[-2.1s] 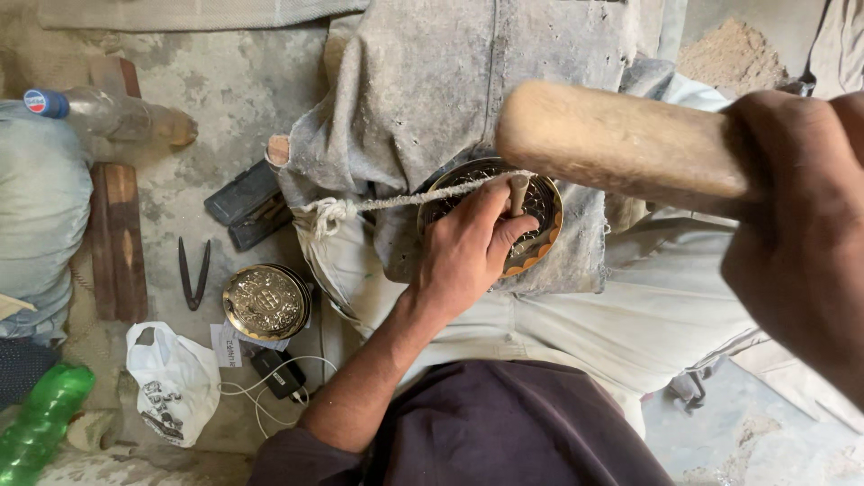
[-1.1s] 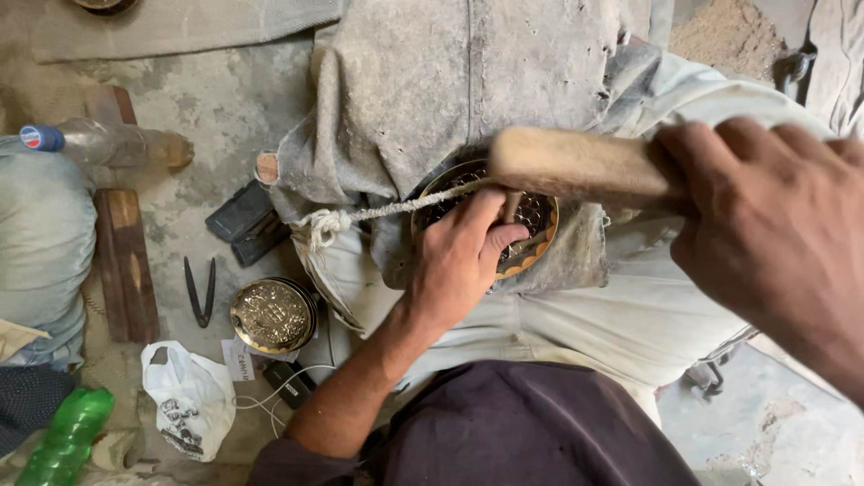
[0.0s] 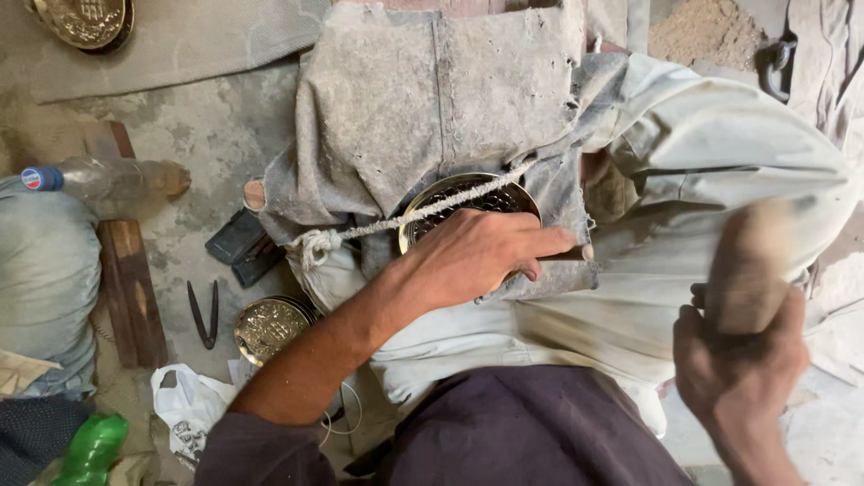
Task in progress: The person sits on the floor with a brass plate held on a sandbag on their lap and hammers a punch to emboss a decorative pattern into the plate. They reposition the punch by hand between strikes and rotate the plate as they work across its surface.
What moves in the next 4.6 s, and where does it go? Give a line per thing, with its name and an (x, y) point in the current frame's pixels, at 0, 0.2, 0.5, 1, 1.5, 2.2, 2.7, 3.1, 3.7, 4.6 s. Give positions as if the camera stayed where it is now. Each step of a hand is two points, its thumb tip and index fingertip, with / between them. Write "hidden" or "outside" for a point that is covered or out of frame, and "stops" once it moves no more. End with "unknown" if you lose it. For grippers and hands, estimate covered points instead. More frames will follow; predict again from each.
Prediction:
wooden mallet stick: (745, 277) (715, 279) (732, 210) (768, 125) (767, 273) (639, 162) (632, 123) (675, 199) (749, 184) (661, 123)
metal punch: (567, 252) (567, 260) (550, 232) (520, 217) (265, 302) (317, 334) (313, 321) (319, 305) (495, 210) (509, 209)
left hand: (534, 263)/(570, 247) (534, 255)/(577, 247) (528, 256)/(551, 223) (525, 247)/(512, 215) (295, 293)/(272, 289) (330, 318)/(302, 314) (327, 310)/(302, 309) (340, 296)/(329, 298) (506, 234)/(488, 203) (513, 250)/(494, 225)
right hand: (693, 309)/(724, 279) (663, 309)/(692, 277) (669, 267)/(705, 227) (709, 226)/(741, 178) (724, 281)/(757, 273) (575, 188)/(593, 154) (627, 116)/(659, 81) (637, 182)/(676, 142) (683, 257)/(731, 199) (683, 212)/(725, 136)

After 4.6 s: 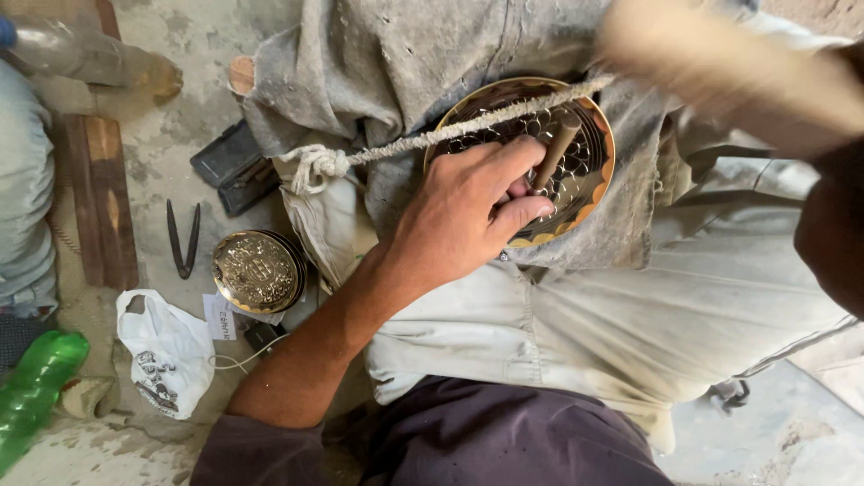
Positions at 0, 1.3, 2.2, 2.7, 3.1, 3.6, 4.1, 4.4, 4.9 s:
wooden mallet stick: (749, 84) (793, 103) (798, 115) (801, 123) (775, 126) (724, 142) (695, 155) (734, 144) (703, 158)
left hand: (549, 207)/(532, 172) (545, 211)/(537, 175) (542, 209)/(547, 164) (538, 211)/(541, 169) (537, 212)/(543, 171) (539, 212)/(546, 166) (537, 212)/(547, 166) (538, 211)/(550, 164) (535, 212)/(543, 169)
right hand: (749, 196)/(829, 106) (729, 213)/(795, 136) (725, 217)/(781, 145) (729, 216)/(782, 141) (725, 228)/(775, 156) (723, 234)/(767, 164) (722, 236)/(760, 166) (724, 232)/(759, 163) (726, 230)/(760, 161)

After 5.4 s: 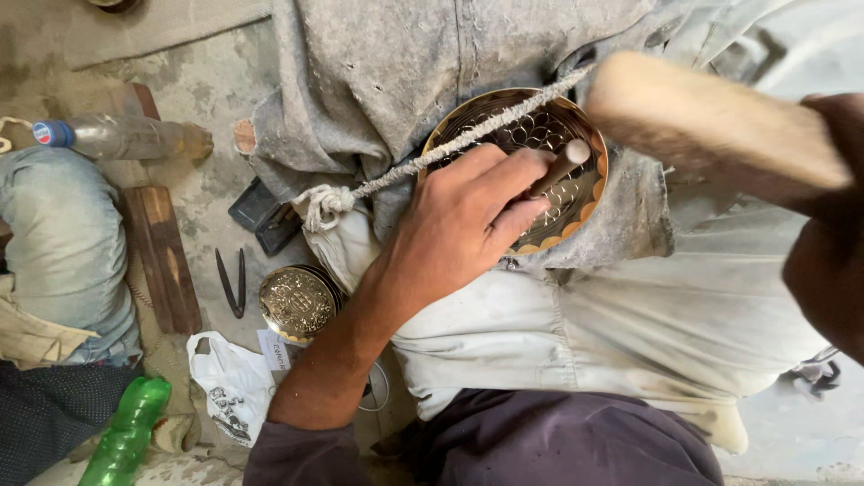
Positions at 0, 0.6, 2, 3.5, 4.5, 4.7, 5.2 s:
wooden mallet stick: (729, 135) (840, 122) (745, 125) outside (831, 162) (807, 164) (795, 99)
left hand: (543, 206)/(539, 164) (543, 207)/(541, 163) (538, 210)/(541, 162) (541, 205)/(548, 155) (536, 208)/(549, 157) (540, 210)/(554, 160) (540, 227)/(537, 180)
right hand: (782, 204)/(807, 123) (784, 196)/(805, 115) (799, 218)/(801, 142) (772, 204)/(805, 162) (786, 242)/(789, 174) (793, 256)/(791, 190) (787, 241)/(777, 176)

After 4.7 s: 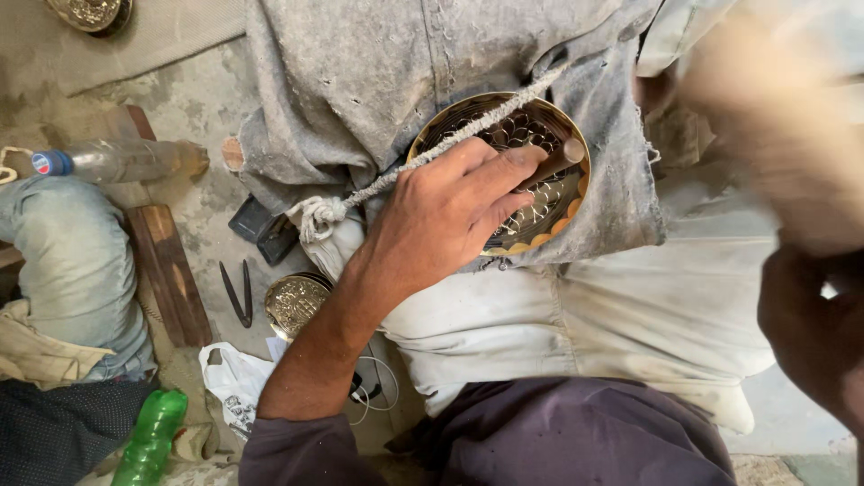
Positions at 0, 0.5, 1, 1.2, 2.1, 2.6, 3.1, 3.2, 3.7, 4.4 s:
wooden mallet stick: (790, 142) (775, 78) (750, 48) (685, 93) (714, 122) (713, 147) (648, 150) (601, 128) (679, 53) (674, 102)
metal punch: (551, 165) (538, 175) (527, 164) (528, 167) (533, 177) (538, 184) (424, 187) (392, 189) (425, 186) (494, 160)
left hand: (530, 204)/(539, 155) (530, 221)/(524, 176) (523, 213)/(513, 174) (522, 216)/(511, 178) (522, 222)/(517, 184) (521, 228)/(524, 186) (447, 212)/(430, 182) (416, 208)/(393, 178) (467, 203)/(443, 185) (524, 181)/(495, 142)
right hand: (782, 234)/(776, 169) (776, 219)/(762, 156) (752, 172)/(729, 105) (755, 164)/(729, 95) (767, 191)/(753, 104) (800, 212)/(772, 123) (643, 230)/(678, 164) (601, 195)/(638, 131) (649, 168)/(690, 94) (780, 125)/(746, 56)

